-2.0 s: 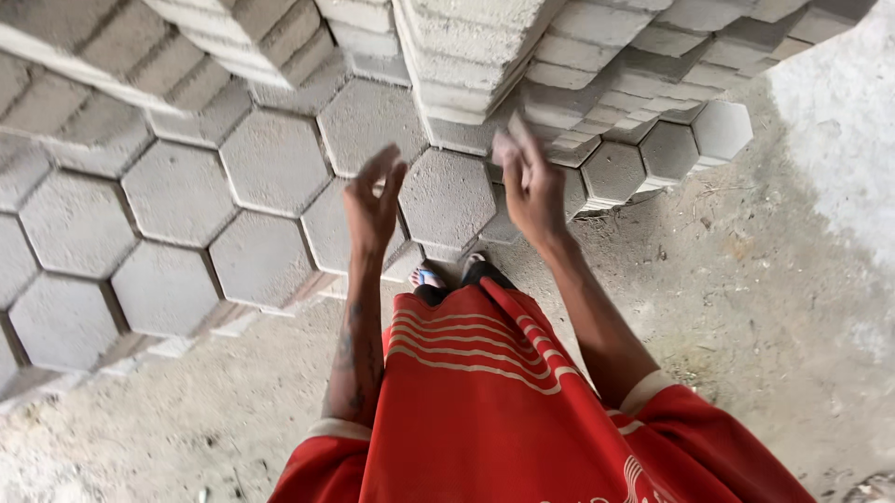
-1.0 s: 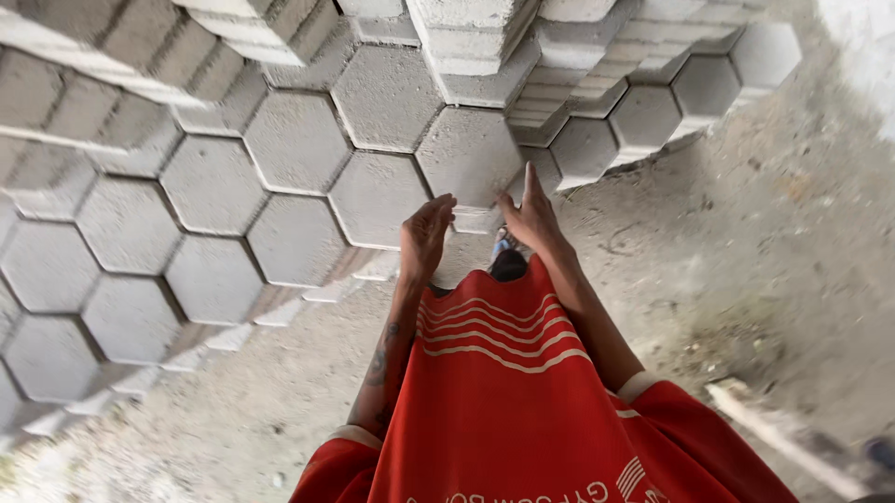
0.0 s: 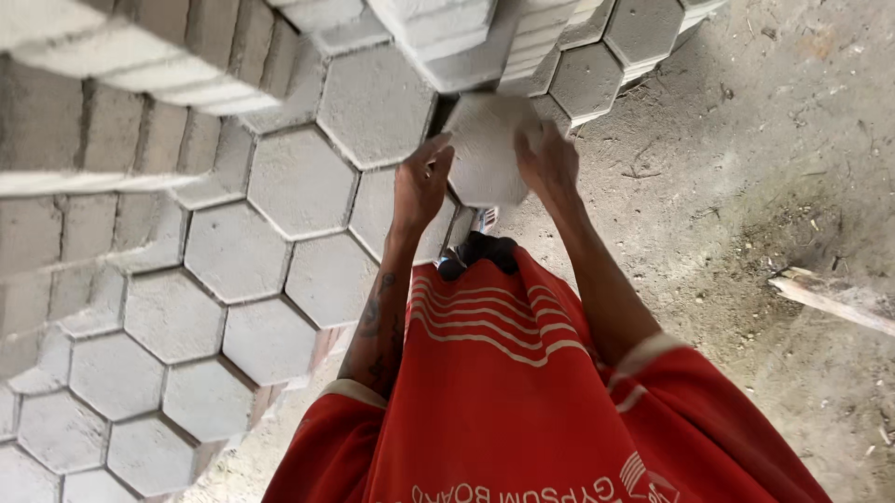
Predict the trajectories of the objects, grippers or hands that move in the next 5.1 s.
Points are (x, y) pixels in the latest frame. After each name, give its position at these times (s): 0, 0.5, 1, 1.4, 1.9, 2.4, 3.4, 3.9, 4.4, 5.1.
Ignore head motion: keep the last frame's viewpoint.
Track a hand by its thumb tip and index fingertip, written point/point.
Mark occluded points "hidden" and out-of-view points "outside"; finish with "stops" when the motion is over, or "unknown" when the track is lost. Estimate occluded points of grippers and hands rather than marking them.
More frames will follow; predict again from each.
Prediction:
gray hexagonal concrete paver: (489, 147) (520, 162) (519, 161) (539, 154) (358, 125) (329, 101) (338, 70) stops
gray hexagonal concrete paver: hidden (471, 117) (471, 117) (471, 117) (471, 117) (471, 117) (471, 117) (471, 117) (487, 150) (505, 169)
left hand: (452, 147)/(451, 132) (475, 133)/(472, 116) (482, 130)/(479, 120) (523, 135)/(511, 113) (296, 115)/(297, 116) (271, 108)/(264, 112) (300, 119)/(294, 114) (327, 127)/(302, 108) (458, 152)/(457, 183) (476, 141)/(469, 129)
right hand: (509, 137)/(529, 129) (558, 179)/(563, 178) (559, 181)/(561, 180) (586, 174)/(555, 183) (384, 110)/(426, 118) (355, 99)/(388, 113) (370, 79)/(377, 80) (494, 77)/(487, 75) (511, 142)/(523, 133) (539, 175)/(546, 166)

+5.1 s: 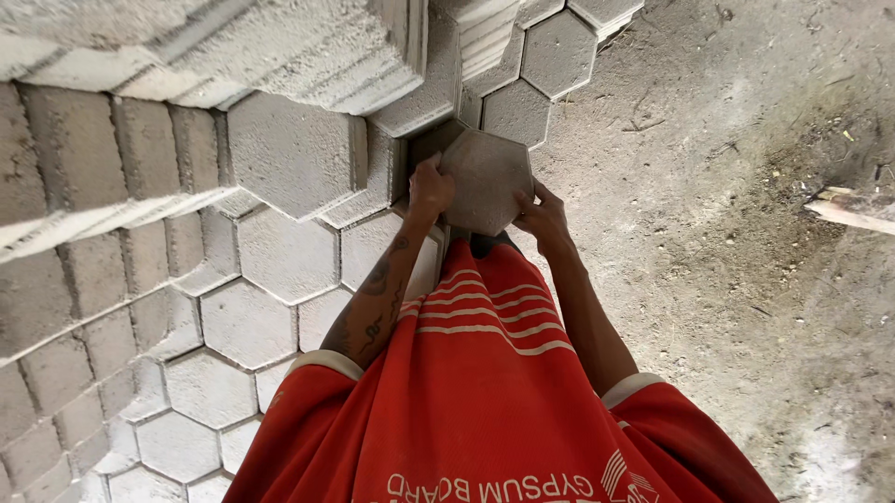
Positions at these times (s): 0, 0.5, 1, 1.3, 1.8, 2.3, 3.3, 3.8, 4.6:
gray hexagonal concrete paver: (485, 182) (488, 185) (315, 219) (264, 198) (259, 171) (237, 144) (264, 167) stops
gray hexagonal concrete paver: (431, 141) (431, 141) (431, 141) (431, 141) (431, 141) (431, 141) (431, 141) (431, 141) (431, 183)
left hand: (445, 170)/(437, 155) (451, 171)/(433, 159) (229, 245)/(237, 226) (182, 221)/(200, 215) (237, 234)/(252, 233) (199, 212)/(211, 209) (244, 250)/(223, 226) (386, 332)/(391, 312) (468, 236)/(467, 230)
right hand: (516, 190)/(523, 176) (523, 211)/(541, 187) (344, 218)/(375, 178) (271, 187)/(303, 145) (273, 199)/(306, 166) (272, 163)/(292, 143) (327, 216)/(335, 184) (477, 268)/(478, 249) (447, 172)/(475, 153)

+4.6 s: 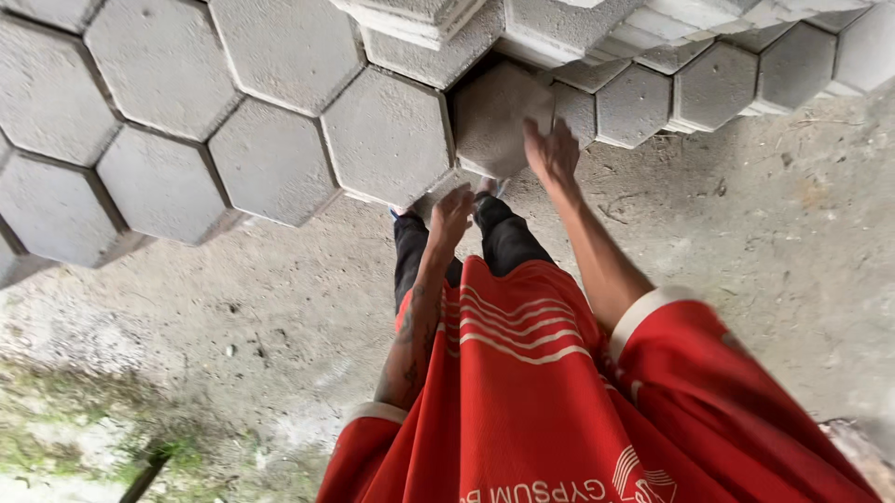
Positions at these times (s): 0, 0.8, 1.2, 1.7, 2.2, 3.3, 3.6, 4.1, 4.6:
gray hexagonal concrete paver: (501, 119) (512, 159) (536, 196) (485, 166) (392, 39) outside outside outside outside
left hand: (471, 193)/(469, 186) (482, 178)/(461, 176) (483, 220)/(474, 198) (397, 201)/(373, 163) (266, 27)/outside outside outside (355, 98)/(320, 47) (488, 209)/(487, 200)
right hand: (516, 122)/(544, 129) (523, 125)/(542, 120) (615, 195)/(589, 192) (589, 198)/(579, 139) (507, 45)/outside (373, 4)/outside (367, 2)/outside (486, 68)/(488, 14) (554, 149)/(565, 135)

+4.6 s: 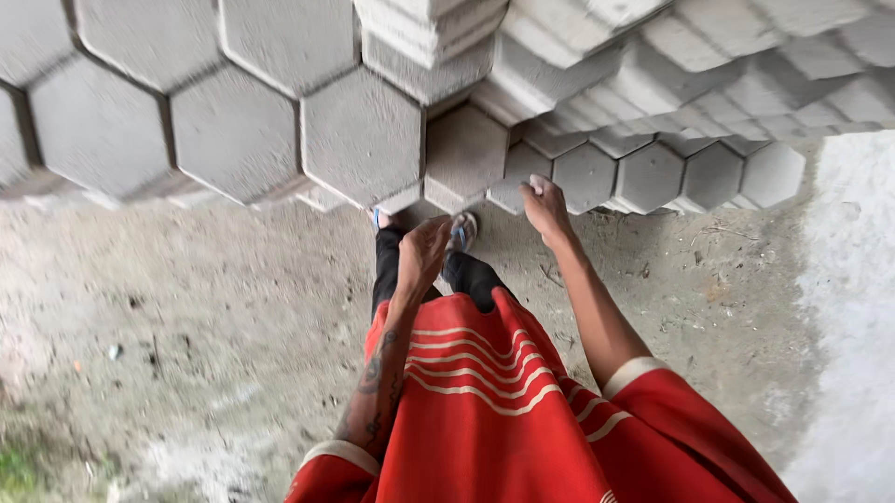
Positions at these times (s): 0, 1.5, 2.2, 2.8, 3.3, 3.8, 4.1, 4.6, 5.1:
gray hexagonal concrete paver: (466, 149) (479, 195) (453, 119) outside outside outside outside stops
left hand: (454, 223)/(454, 217) (464, 212)/(438, 202) (366, 158)/(322, 99) (368, 4)/outside outside outside outside (450, 191)/(441, 158) (460, 248)/(459, 238)
right hand: (522, 184)/(532, 176) (501, 191)/(517, 174) (532, 198)/(591, 121) (482, 62)/outside outside outside outside (556, 205)/(543, 180) (519, 199)/(524, 191)

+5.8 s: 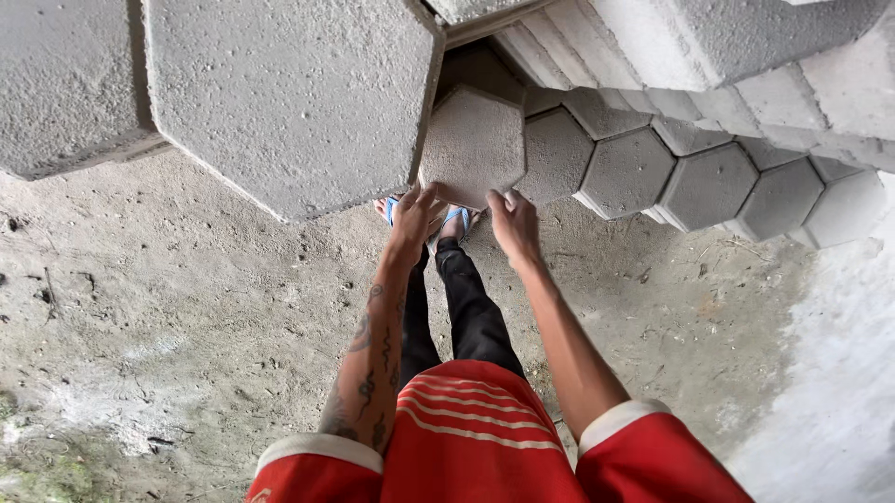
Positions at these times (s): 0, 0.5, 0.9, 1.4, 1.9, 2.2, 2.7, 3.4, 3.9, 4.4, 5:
gray hexagonal concrete paver: (473, 147) (467, 150) (490, 217) outside hidden hidden hidden hidden hidden hidden hidden
left hand: (434, 180)/(426, 177) (435, 182)/(413, 168) (449, 236)/(427, 203) outside unknown
right hand: (488, 191)/(505, 192) (495, 122)/(513, 105) (544, 214)/(550, 203) outside/(798, 421) unknown

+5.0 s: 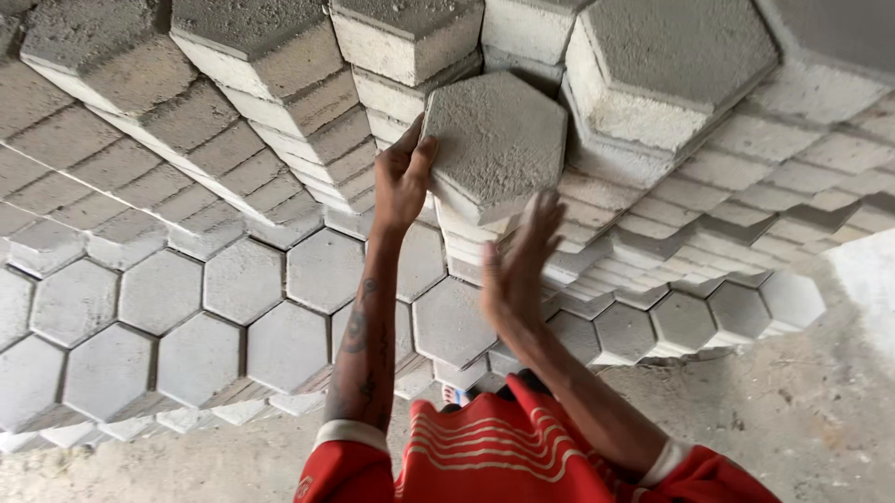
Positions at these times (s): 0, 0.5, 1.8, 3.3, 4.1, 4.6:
gray hexagonal concrete paver: (494, 140) (486, 151) (509, 121) (545, 109) hidden hidden
left hand: (435, 140)/(433, 111) (457, 182)/(407, 136) (495, 192)/(438, 157) (654, 136)/(619, 82) (513, 426)/(511, 423) (506, 420)/(506, 420)
right hand: (489, 241)/(542, 190) (517, 272)/(510, 229) (511, 204)/(553, 167) (706, 145)/(765, 104) (599, 372)/(598, 373) (530, 325)/(544, 324)

